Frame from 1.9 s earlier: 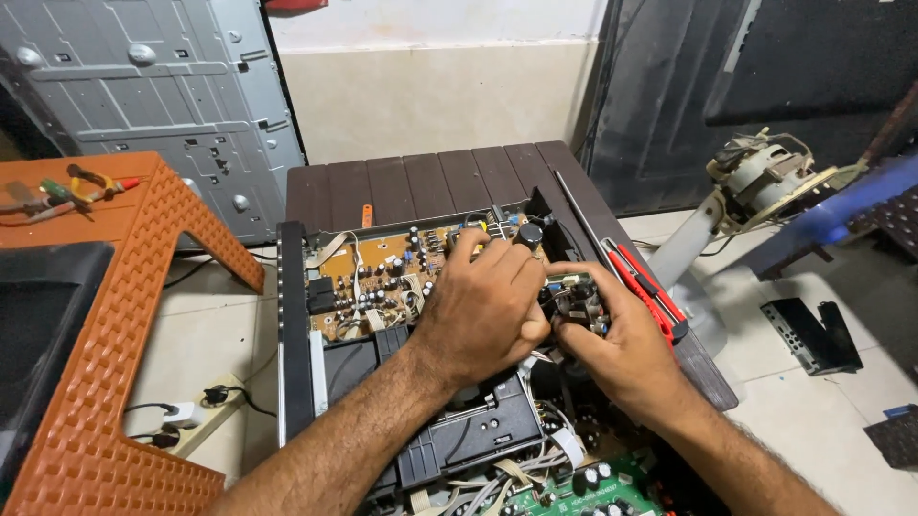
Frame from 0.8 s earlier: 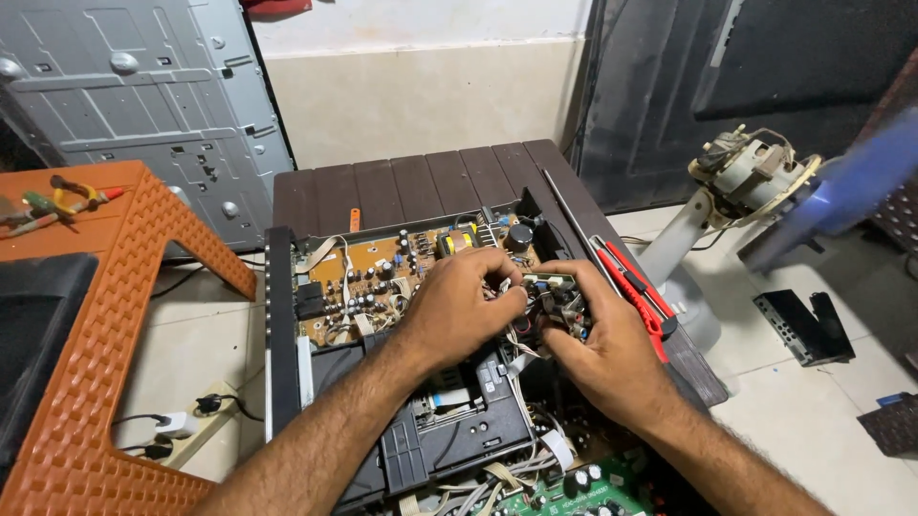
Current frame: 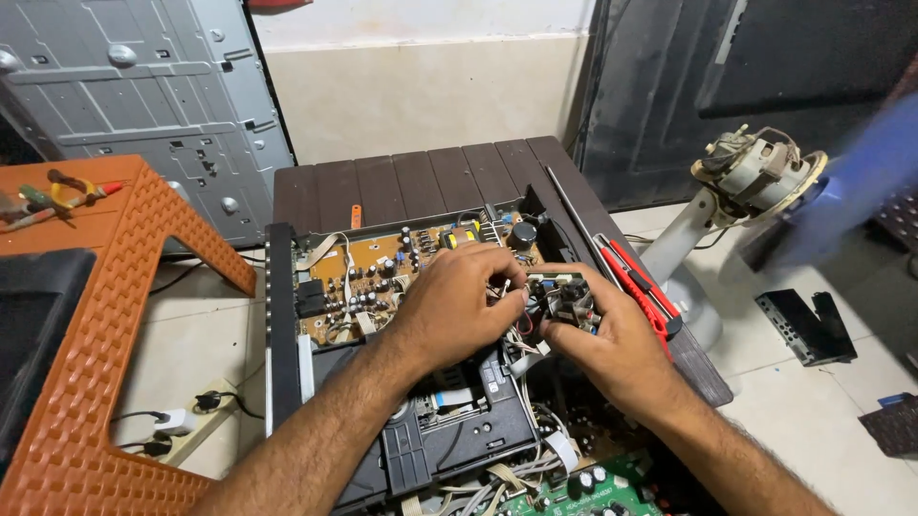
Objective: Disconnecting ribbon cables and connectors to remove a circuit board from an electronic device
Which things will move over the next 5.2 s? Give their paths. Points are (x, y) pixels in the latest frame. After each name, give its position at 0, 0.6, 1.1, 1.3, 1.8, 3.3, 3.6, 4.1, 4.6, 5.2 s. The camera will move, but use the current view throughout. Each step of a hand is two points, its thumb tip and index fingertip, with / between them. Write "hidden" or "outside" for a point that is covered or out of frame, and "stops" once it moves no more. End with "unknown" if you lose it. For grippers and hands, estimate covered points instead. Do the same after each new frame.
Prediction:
left hand: (518, 298)/(515, 296) (518, 297)/(510, 278) (519, 295)/(513, 273) (524, 294)/(515, 269) (508, 276)/(512, 279) (515, 278)/(530, 297) (517, 277)/(523, 296) stops
right hand: (539, 333)/(525, 272) (544, 345)/(529, 276) (555, 343)/(535, 267) (555, 345)/(536, 267) (559, 344)/(541, 265) (555, 349)/(530, 272) (556, 349)/(532, 267) (552, 349)/(525, 271) (547, 351)/(525, 271) (544, 350)/(521, 267)

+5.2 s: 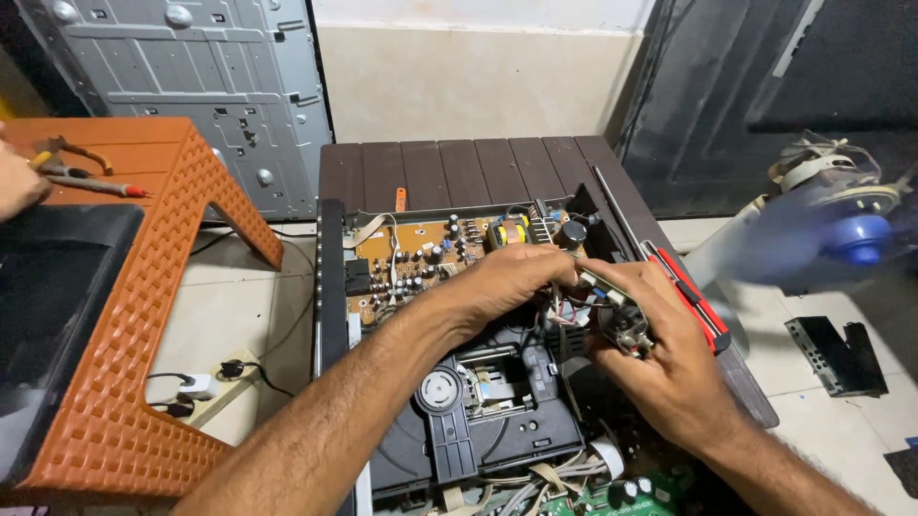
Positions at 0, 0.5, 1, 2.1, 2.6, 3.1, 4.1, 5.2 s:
small circuit board with RCA jacks: (618, 312) (618, 314) (622, 312) (619, 313) (625, 313) (639, 300) (645, 305) (641, 312)
wire bundle with white plug: (556, 297) (559, 296) (559, 295) (557, 277) (558, 281) (544, 285) (557, 327) hidden
thin cable with small white connector: hidden hidden hidden hidden hidden hidden (593, 294) (619, 281)
left hand: (572, 279)/(572, 291) (573, 278)/(575, 293) (574, 283)/(578, 287) (567, 287)/(569, 282) (574, 290)/(566, 292) (566, 304)/(549, 307) (572, 293)/(574, 293) (608, 295)/(601, 307)
right hand: (596, 353)/(579, 266) (588, 348)/(579, 267) (593, 352)/(587, 266) (585, 344)/(587, 266) (588, 347)/(589, 266) (599, 333)/(605, 254) (683, 270)/(606, 258) (673, 277)/(601, 260)

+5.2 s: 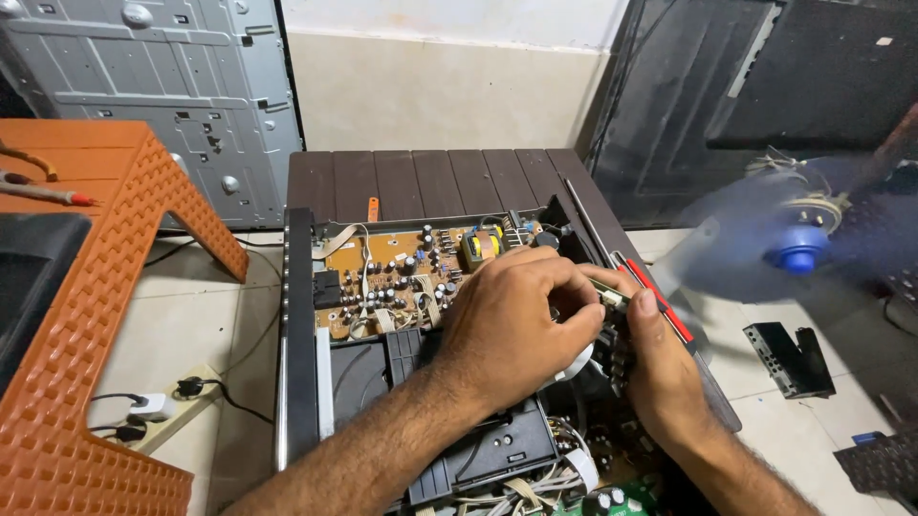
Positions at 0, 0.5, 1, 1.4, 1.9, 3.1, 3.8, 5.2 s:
thin cable with small white connector: (591, 297) (597, 298) (596, 302) (547, 274) (527, 284) hidden hidden hidden
left hand: (580, 310)/(573, 323) (590, 321)/(585, 324) (595, 315)/(582, 318) (552, 274)/(529, 296) (541, 294)/(509, 308) (582, 329)/(622, 314) (589, 328)/(597, 329) (601, 310)/(601, 300)
right hand: (643, 293)/(573, 274) (640, 304)/(576, 269) (640, 307)/(577, 267) (657, 300)/(580, 268) (663, 292)/(590, 263) (662, 292)/(588, 266) (653, 296)/(586, 269) (635, 306)/(579, 269)

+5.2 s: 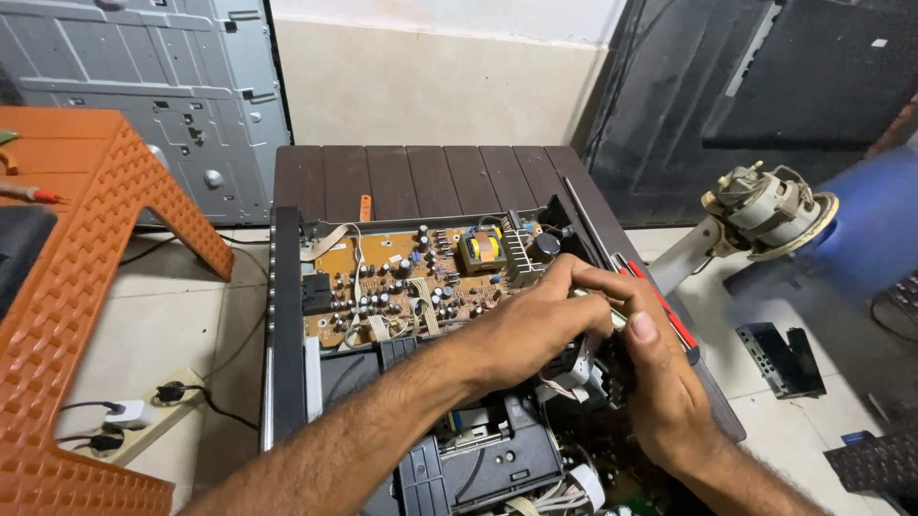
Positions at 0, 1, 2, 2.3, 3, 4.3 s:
small circuit board with RCA jacks: (608, 344) (625, 331) (610, 321) (591, 323) (580, 320) (608, 332)
yellow-handled screwdriver: hidden (656, 379) (656, 379) hidden hidden (751, 409)
left hand: (604, 320)/(601, 307) (616, 325)/(582, 247) (579, 331)/(590, 272) (567, 327)/(563, 306) (577, 330)/(579, 297) (584, 341)/(592, 317)
right hand: (639, 316)/(580, 276) (651, 250)/(592, 263) (668, 375)/(675, 359) (646, 370)/(653, 356) (637, 360)/(642, 368) (763, 424)/(705, 359)

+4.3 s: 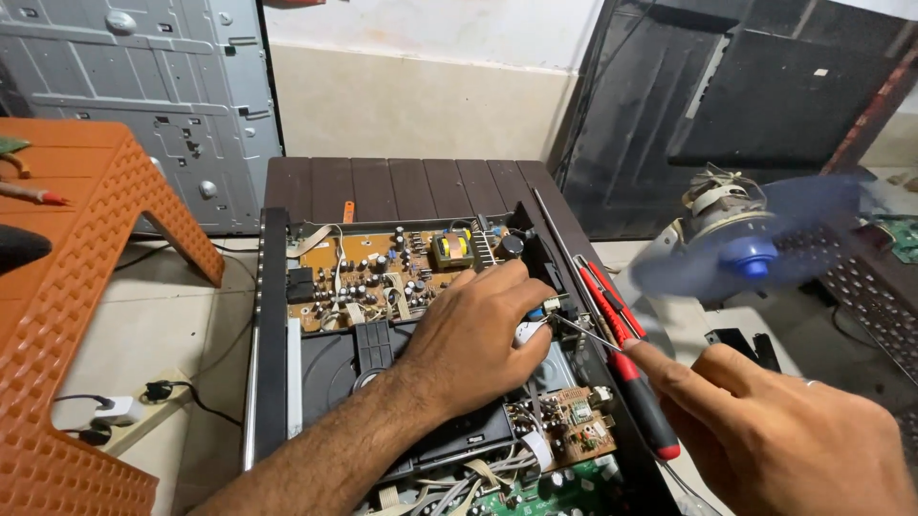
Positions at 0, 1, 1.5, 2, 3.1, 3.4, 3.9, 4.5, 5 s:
yellow-handled screwdriver: (674, 380) (678, 363) (699, 373) (682, 370) (716, 348) (705, 345) (700, 304) (701, 301) (626, 335)
right hand: (693, 399)/(641, 341) (686, 376)/(626, 339) (715, 400)/(669, 356) (693, 407)/(637, 342) (631, 361)/(611, 299) (628, 360)/(598, 297) (633, 344)/(598, 304) (632, 341)/(610, 312) (568, 327)/(574, 320)

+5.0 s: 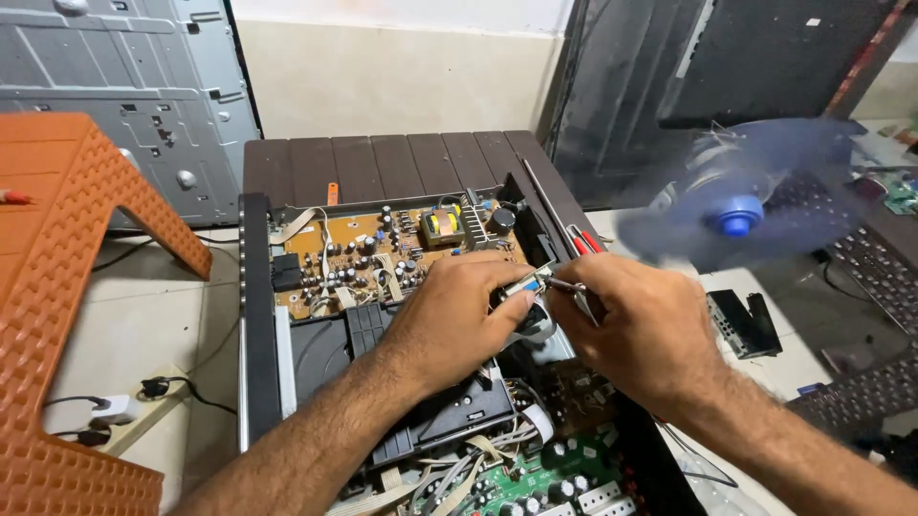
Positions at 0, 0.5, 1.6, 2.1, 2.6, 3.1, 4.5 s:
small circuit board with RCA jacks: (531, 291) (529, 287) (541, 295) (543, 296) (550, 304) (549, 310) (544, 299)
yellow-handled screwdriver: (617, 304) (611, 308) (633, 375) (647, 373) (661, 347) (650, 339) (666, 344)
left hand: (517, 300)/(528, 279) (512, 298)/(529, 279) (528, 309)/(541, 280) (526, 309)/(539, 281) (520, 314)/(540, 291) (516, 317)/(540, 298) (518, 311)/(541, 284)
right hand: (558, 299)/(564, 292) (553, 302)/(553, 286) (585, 356)/(599, 357) (593, 356)/(601, 355) (600, 345)/(607, 340) (592, 344)/(601, 338) (608, 351)/(610, 332)

